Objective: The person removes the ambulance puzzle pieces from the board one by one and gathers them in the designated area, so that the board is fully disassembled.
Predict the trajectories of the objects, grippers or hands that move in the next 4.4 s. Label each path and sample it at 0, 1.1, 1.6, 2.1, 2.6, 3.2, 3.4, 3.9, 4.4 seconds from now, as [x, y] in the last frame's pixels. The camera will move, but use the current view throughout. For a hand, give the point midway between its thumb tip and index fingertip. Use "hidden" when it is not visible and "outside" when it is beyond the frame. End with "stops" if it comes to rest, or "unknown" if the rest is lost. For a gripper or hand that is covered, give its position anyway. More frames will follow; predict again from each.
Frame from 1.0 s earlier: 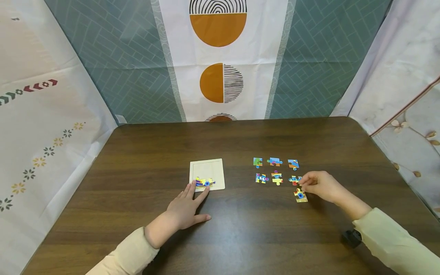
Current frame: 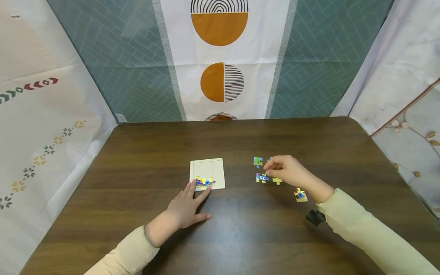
yellow edge puzzle piece with blue wheel and two side tabs: [208, 182] [208, 182] [208, 182] [208, 182] [207, 182] [216, 181] [225, 180] [249, 181] [271, 185]
right hand: [264, 173] [216, 174] [207, 179] [208, 179] [207, 180] [216, 178] [225, 177] [250, 177] [271, 182]

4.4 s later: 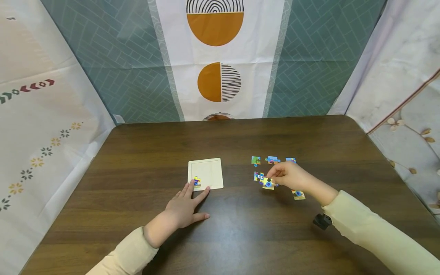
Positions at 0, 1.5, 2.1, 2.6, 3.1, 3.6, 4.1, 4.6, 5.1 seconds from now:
yellow edge puzzle piece with blue wheel and two side tabs: [269, 183] [279, 196] stops
right hand: [269, 180] [275, 182] [249, 177] [224, 174] [206, 174] [198, 180] [196, 179] stops

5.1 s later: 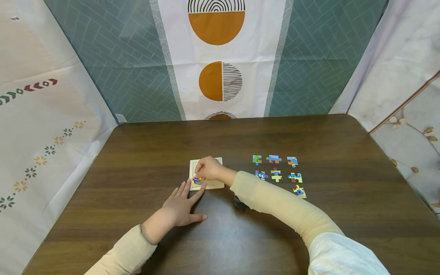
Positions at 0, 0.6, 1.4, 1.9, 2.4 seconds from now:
yellow corner puzzle piece with blue and red stripes: [197, 180] [208, 176] [239, 181] [256, 190] [262, 193]
right hand: [195, 175] [204, 169] [237, 175] [254, 183] [259, 186]

